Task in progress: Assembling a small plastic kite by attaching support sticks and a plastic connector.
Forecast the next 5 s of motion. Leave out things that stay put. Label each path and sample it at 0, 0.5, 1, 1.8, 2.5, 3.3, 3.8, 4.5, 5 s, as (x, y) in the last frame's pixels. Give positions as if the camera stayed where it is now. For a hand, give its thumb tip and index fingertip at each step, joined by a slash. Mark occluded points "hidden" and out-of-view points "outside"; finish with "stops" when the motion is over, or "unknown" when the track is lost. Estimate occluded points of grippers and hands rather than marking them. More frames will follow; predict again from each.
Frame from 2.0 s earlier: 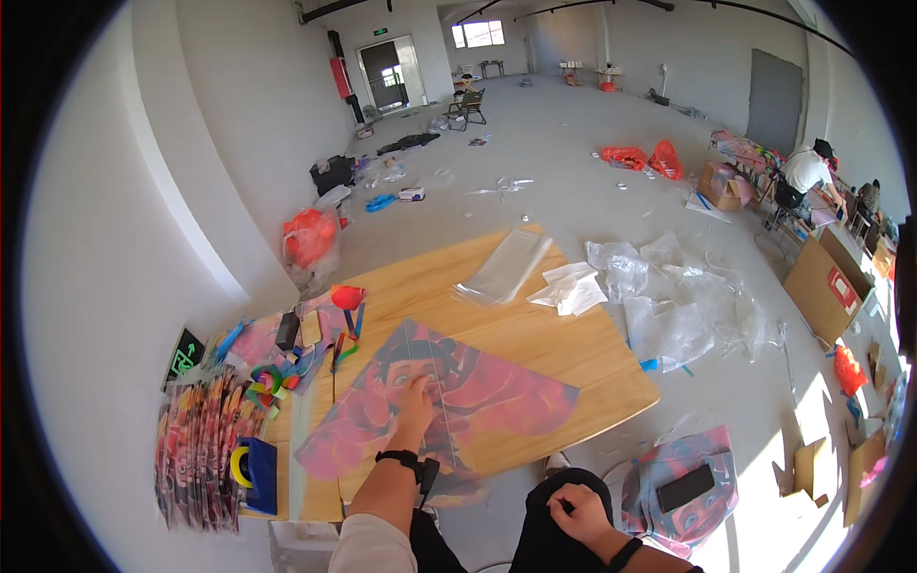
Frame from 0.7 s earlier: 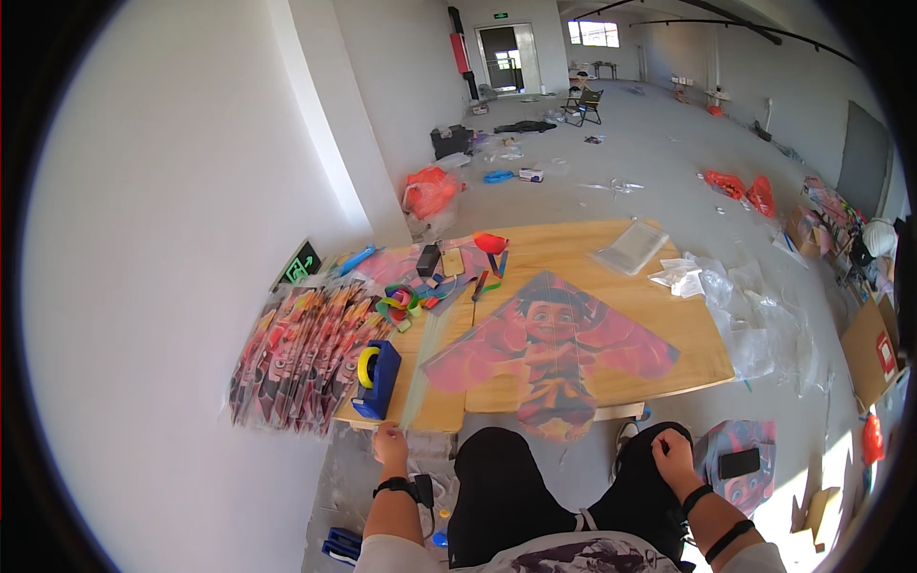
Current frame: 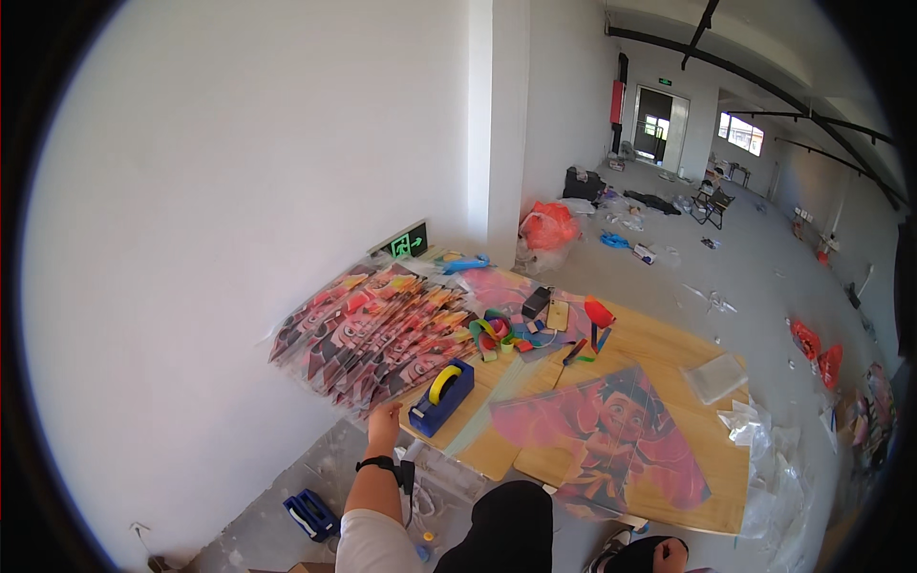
thin white support stick: hidden hidden (389, 415) (695, 507) (698, 539) (693, 521) stops
left hand: (397, 409)/(399, 405) (414, 414)/(411, 411) (361, 449)/(357, 448) (614, 540)/(615, 537) (447, 481)/(441, 484) (422, 440)/(419, 435) (410, 469)/(410, 473) (457, 481)/(454, 478) (459, 479)/(452, 476)
right hand: (659, 545)/(660, 549) (659, 551)/(661, 551) (650, 548)/(651, 548) (638, 535)/(637, 532) (672, 556)/(671, 557) (656, 559)/(657, 559) stops

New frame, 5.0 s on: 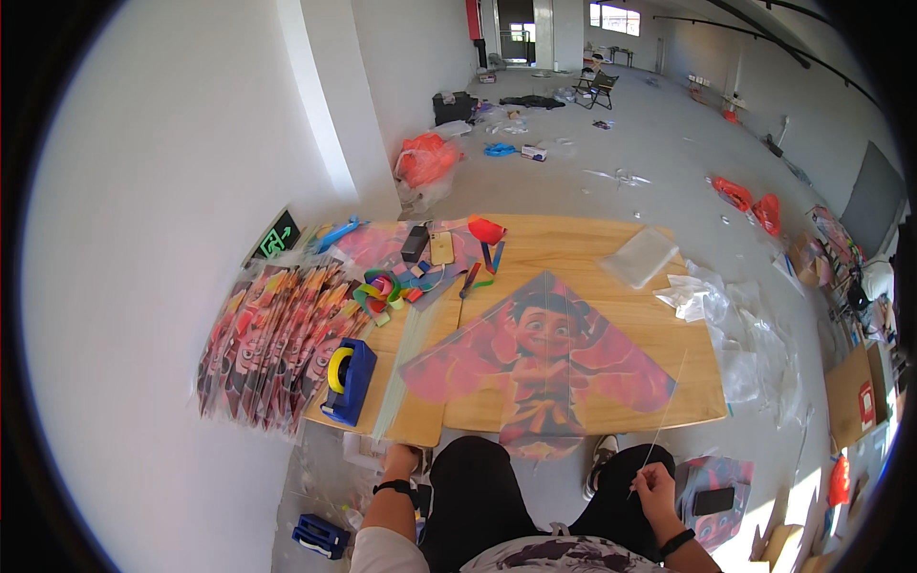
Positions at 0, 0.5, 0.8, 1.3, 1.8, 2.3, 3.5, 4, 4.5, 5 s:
thin white support stick: (663, 421) (726, 408) (763, 435) (764, 460) (762, 449) (758, 490) (643, 412) (611, 373) (604, 349) (610, 343)
small clear plastic connector: hidden (440, 463) (580, 479) (616, 477) (618, 476) (619, 469) (583, 394) hidden hidden hidden
left hand: (416, 450)/(410, 448) (438, 468)/(436, 459) (568, 486)/(578, 465) (606, 489)/(620, 467) (604, 490)/(621, 466) (605, 481)/(606, 441) (581, 405)/(583, 393) (573, 359)/(575, 352) (582, 339)/(583, 331) (587, 346)/(590, 331)
right hand: (639, 475)/(642, 474) (667, 452)/(670, 449) (682, 464)/(689, 455) (668, 478)/(683, 467) (672, 471)/(682, 461) (648, 480)/(662, 470) (626, 454)/(621, 442) (640, 422)/(649, 395) (617, 414)/(635, 386) (623, 402)/(640, 376)

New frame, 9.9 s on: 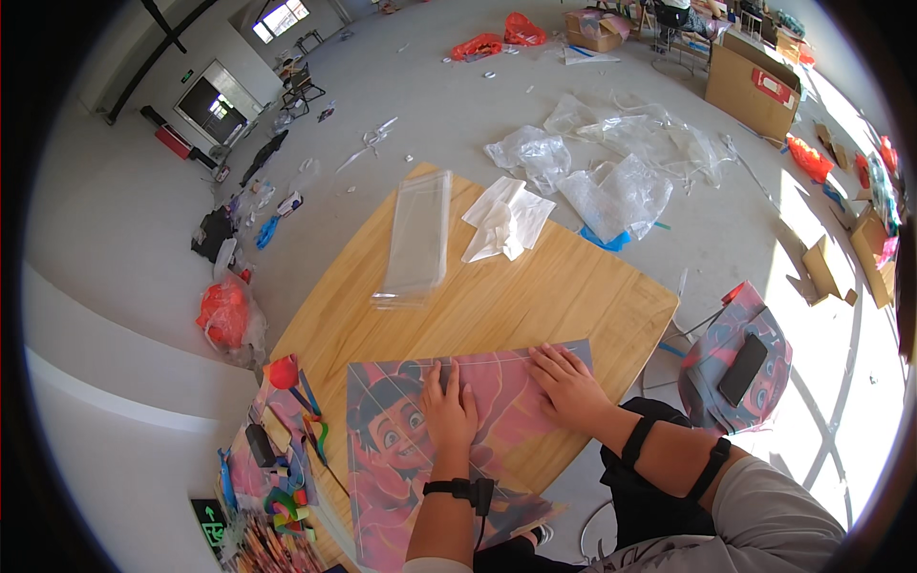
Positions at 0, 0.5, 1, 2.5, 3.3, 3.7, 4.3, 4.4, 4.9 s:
left hand: (466, 388)/(455, 364) (466, 387)/(457, 364) (465, 387)/(450, 363) outside outside outside outside outside outside

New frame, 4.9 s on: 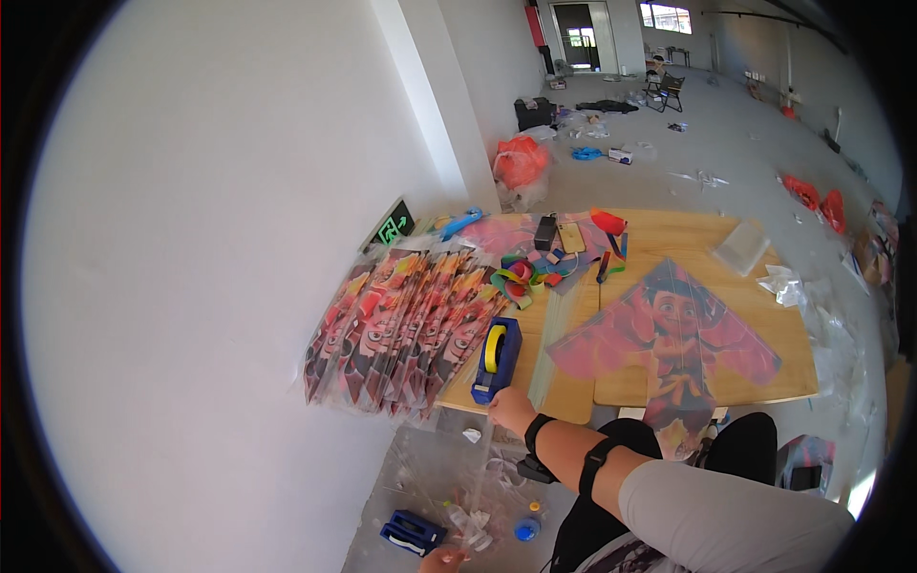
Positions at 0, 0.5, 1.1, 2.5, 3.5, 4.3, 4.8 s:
strip of clear tape: (479, 484) (596, 428) (811, 331) (729, 382) (752, 341) (732, 328) (724, 333)
left hand: (459, 555)/(455, 552) (553, 500)/(561, 499) (799, 364)/(804, 310) (754, 315)/(752, 296) (709, 265)/(700, 255) (682, 284)/(675, 285) (674, 295)/(668, 294)
right hand: (486, 411)/(488, 413) (663, 346)/(636, 347) (843, 347)/(835, 329) (722, 459)/(711, 457) (781, 415)/(780, 413) (774, 382)/(779, 375) (768, 373)/(773, 368)

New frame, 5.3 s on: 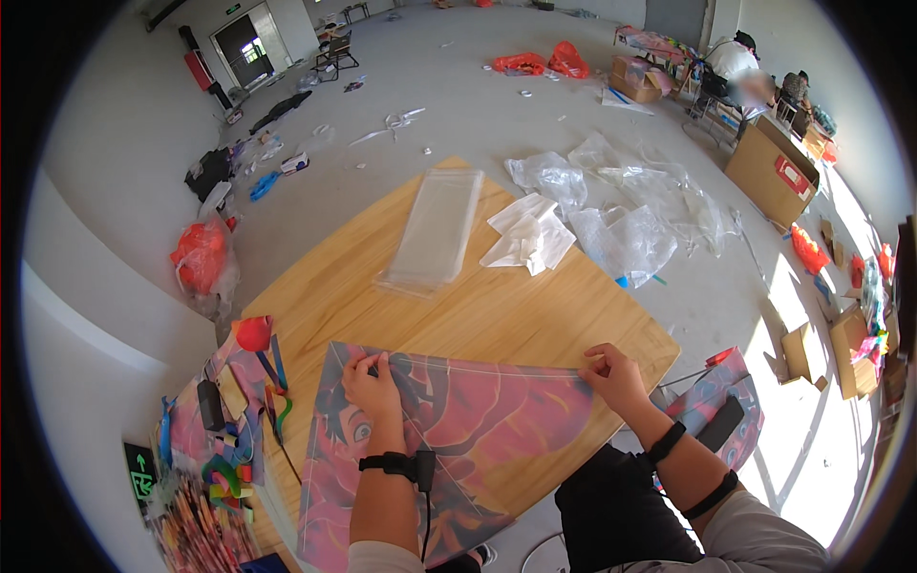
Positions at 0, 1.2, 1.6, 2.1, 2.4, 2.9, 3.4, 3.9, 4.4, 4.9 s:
pink cartoon kite sheet: (424, 430) (424, 430) (424, 430) (424, 430) (424, 430) (418, 432) (415, 436) (405, 441) stops
thin white support stick: (463, 368) (463, 368) (463, 368) (463, 368) (463, 368) (466, 368) (461, 365) (444, 376) (434, 377) (434, 374)
strip of clear tape: (481, 367) (480, 365) (482, 366) (482, 366) (482, 367) (479, 366) (475, 361) (463, 369) (452, 370) (453, 368)
left hand: (384, 357)/(377, 361) (386, 357)/(381, 362) (386, 358)/(380, 362) (386, 357)/(380, 361) (386, 358)/(378, 358) (379, 359)/(370, 350) (435, 383)/(409, 356) stops
right hand: (584, 375)/(590, 358) (583, 375)/(591, 363) (585, 378)/(592, 366) (582, 376)/(594, 366) (583, 377)/(600, 368) (583, 377)/(597, 372) (585, 373)/(601, 367) (512, 358)/(510, 353) (444, 368)/(423, 356) (478, 372)/(457, 364)

